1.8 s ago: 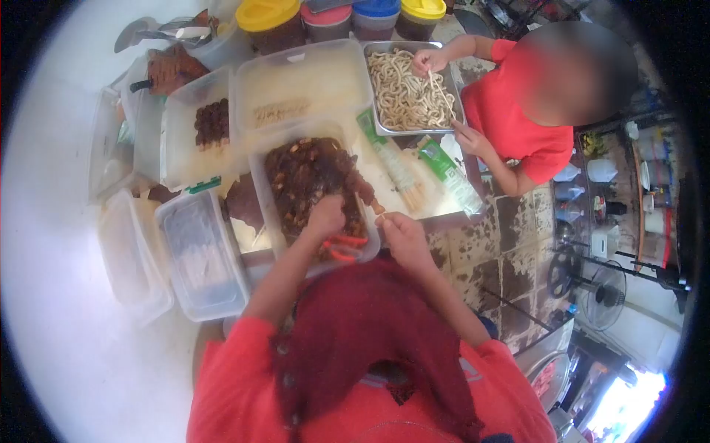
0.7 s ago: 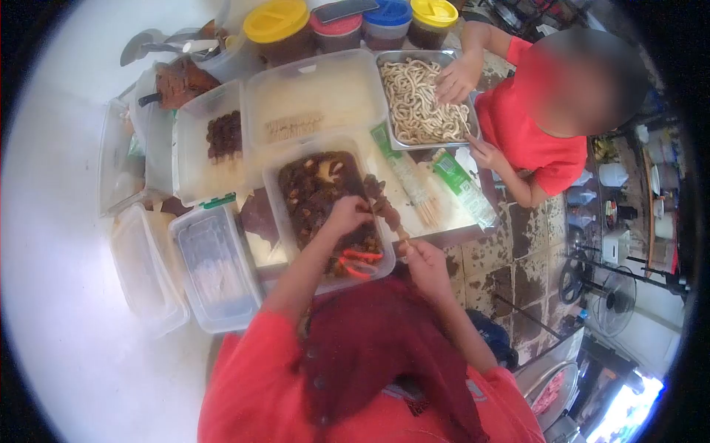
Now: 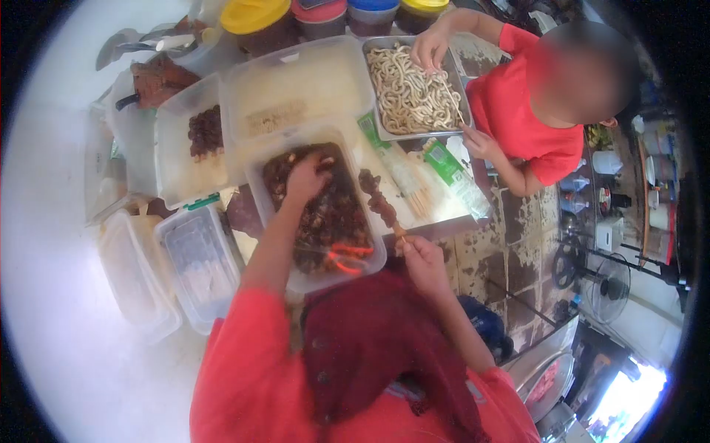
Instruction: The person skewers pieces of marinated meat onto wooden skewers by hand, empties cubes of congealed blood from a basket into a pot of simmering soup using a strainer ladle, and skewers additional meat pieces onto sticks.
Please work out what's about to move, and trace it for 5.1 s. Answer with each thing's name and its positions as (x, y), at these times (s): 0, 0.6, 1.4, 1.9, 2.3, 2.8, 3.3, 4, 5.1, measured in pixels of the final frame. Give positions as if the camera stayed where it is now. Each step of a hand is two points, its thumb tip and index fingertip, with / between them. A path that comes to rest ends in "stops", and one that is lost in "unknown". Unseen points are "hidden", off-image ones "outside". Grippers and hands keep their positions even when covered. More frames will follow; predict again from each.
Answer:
wooden skewer loaded with meat: (382, 206) (373, 206) (370, 221) (361, 226) (356, 227) (353, 227) (354, 224) (349, 213) (341, 217)
dark marinated meat chunk: hidden hidden (331, 184) (322, 182) (318, 182) (320, 185) (316, 179) (303, 169) (308, 180)
left hand: (329, 175)/(320, 162) (360, 213)/(353, 209) (328, 177)/(331, 169) (312, 168)/(323, 164) (307, 172)/(318, 166) (308, 171)/(322, 169) (305, 167)/(311, 162) (297, 166)/(308, 158) (296, 167)/(307, 163)
right hand: (407, 244)/(400, 244) (400, 245)/(392, 248) (398, 257)/(392, 256) (393, 261)/(386, 259) (391, 259)/(386, 258) (384, 260)/(380, 252) (387, 258)/(381, 254) (384, 251)/(377, 246) (375, 251)/(367, 251)

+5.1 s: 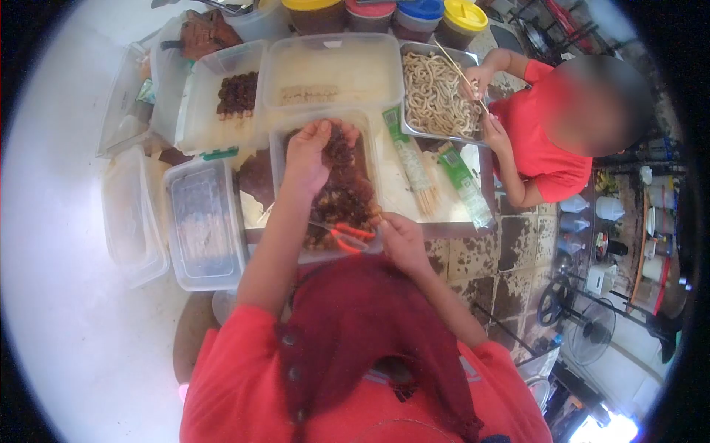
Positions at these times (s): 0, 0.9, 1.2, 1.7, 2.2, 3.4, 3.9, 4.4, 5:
wooden skewer loaded with meat: (356, 184) (352, 174) (316, 143) (213, 85) (235, 85) hidden hidden hidden (250, 91)
dark marinated meat chunk: (336, 138) (349, 124) (320, 99) hidden hidden hidden hidden hidden hidden
left hand: (328, 123)/(338, 124) (349, 139)/(359, 139) (332, 184)/(329, 177) (334, 186)/(338, 179) (333, 191)/(339, 186) (352, 195)/(349, 188) unknown
right hand: (382, 223)/(373, 223) (366, 217)/(364, 213) (343, 193)/(343, 187) (234, 105)/(241, 104) (247, 110)/(252, 111) (429, 200)/(431, 199) unknown

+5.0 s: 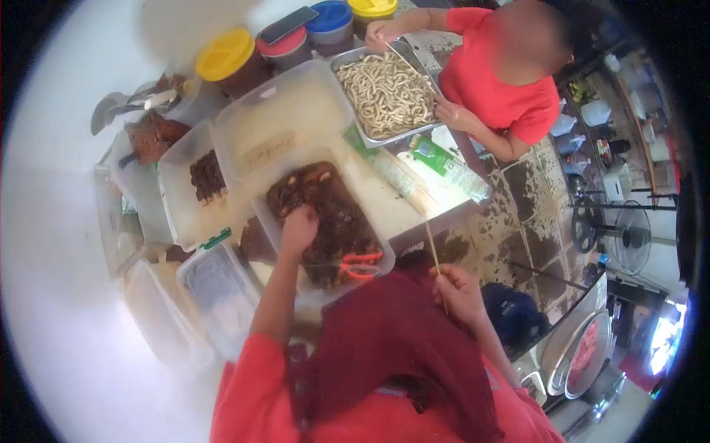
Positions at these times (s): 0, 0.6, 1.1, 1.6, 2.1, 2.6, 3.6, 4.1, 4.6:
thin wooden skewer: (435, 260) (398, 231) (362, 237) (359, 242) (358, 251) (351, 251) (346, 208) (366, 217) (359, 231)
small pale meat piece: hidden hidden (325, 211) (323, 218) (321, 226) (319, 229) (368, 226) (391, 236) (383, 245)
left hand: (313, 219)/(309, 212) (318, 239)/(316, 237) (314, 215)/(317, 208) (312, 220)/(316, 214) (307, 221)/(311, 218) (307, 223)/(311, 219) (329, 209)/(334, 197) (311, 219)/(306, 219) (318, 223)/(318, 218)
right hand: (439, 277)/(433, 272) (413, 251)/(407, 249) (399, 264)/(395, 260) (398, 264)/(392, 259) (396, 269)/(392, 266) (383, 268)/(385, 269) (377, 235)/(377, 237) (400, 245)/(398, 248) (394, 253)/(397, 256)

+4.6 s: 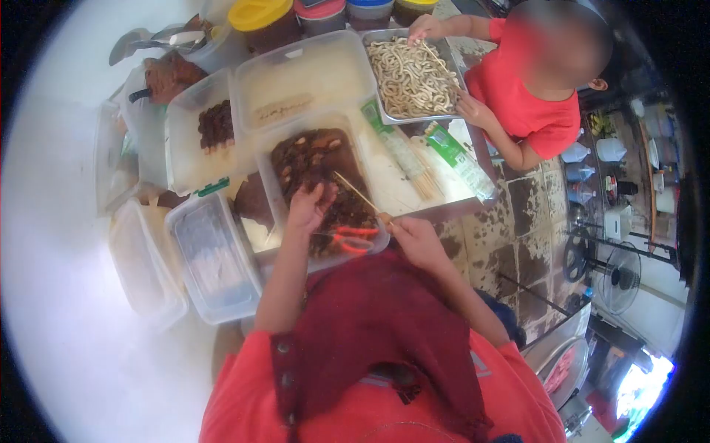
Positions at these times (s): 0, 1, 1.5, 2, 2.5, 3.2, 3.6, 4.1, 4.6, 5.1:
thin wooden skewer: (363, 198) (346, 191) (342, 187) (351, 200) (352, 188) (360, 197) (356, 200) (352, 208) stops
small pale meat piece: (384, 217) (358, 204) (362, 204) (366, 204) (371, 204) (378, 212) (376, 216) (375, 226) (380, 227) (374, 225)
flat marinated meat slice: hidden hidden hidden hidden hidden (317, 202) (311, 181) (305, 172) (300, 170) (306, 172)
left hand: (320, 185)/(321, 181) (344, 204)/(340, 190) (335, 203)/(333, 192) (330, 210)/(329, 202) (317, 196)/(322, 201) (319, 191)/(322, 193) (316, 187)/(317, 173) (311, 174)/(312, 161) (309, 170)/(309, 160) (313, 173)/(314, 164)
right hand: (394, 227)/(396, 232) (364, 226)/(368, 224) (358, 225)/(361, 223) (363, 223)/(369, 217) (383, 218)/(385, 220) (390, 223)/(392, 224) (388, 228)/(387, 228) (389, 237)/(387, 238) (392, 236)/(388, 236) (387, 235)/(384, 235)

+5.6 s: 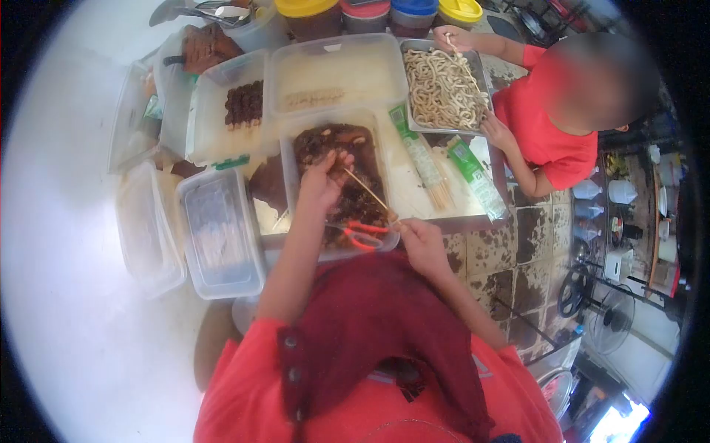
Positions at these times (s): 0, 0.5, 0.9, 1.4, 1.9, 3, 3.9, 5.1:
left hand: (330, 153)/(335, 152) (334, 154)/(339, 152) (326, 145)/(337, 144) (331, 147)/(339, 146) (323, 146)/(333, 147) (326, 149)/(336, 144) (327, 148)/(337, 151) (319, 138)/(332, 136)

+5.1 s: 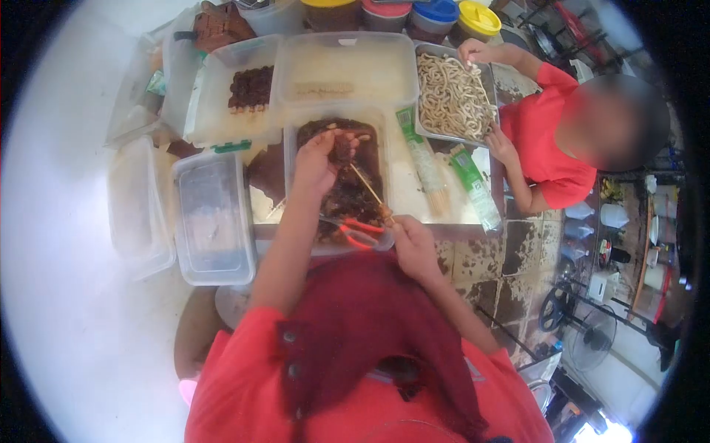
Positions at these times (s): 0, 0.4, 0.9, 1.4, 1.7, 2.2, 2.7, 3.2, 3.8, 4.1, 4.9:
thin wooden skewer: (369, 188) (365, 189) (360, 179) (368, 167) (376, 174) (381, 178) (383, 181) (390, 181) (371, 191) (376, 185) (373, 192)
small pale meat piece: (385, 212) (380, 213) (371, 197) (381, 190) (391, 201) (397, 205) (399, 208) (404, 208) (390, 216) (393, 211) (393, 223)
flat marinated meat slice: (342, 151) (344, 151) (353, 169) (369, 170) (380, 181) (386, 187) (388, 190) (393, 189) (376, 199) (381, 194) (379, 204)
small marinated meat piece: hidden hidden hidden hidden hidden hidden hidden hidden (348, 178) (359, 178) (349, 160)
left hand: (329, 131)/(342, 130) (331, 136)/(343, 138) (342, 151)/(352, 152) (341, 155)/(342, 153) (349, 182)/(353, 173) (334, 201)/(335, 188) (341, 170)/(330, 170) (381, 212)/(379, 206) (338, 161)/(350, 159) (349, 164)/(357, 162) (335, 148)/(349, 145)
right hand: (396, 225)/(392, 221) (388, 227)/(384, 223) (378, 210)/(376, 209) (384, 199)/(382, 198) (397, 210)/(396, 210) (404, 216)/(399, 216) (407, 220)/(402, 221) (412, 220)/(406, 219) (399, 227)/(397, 227) (403, 224)/(400, 223) (402, 234)/(397, 231)

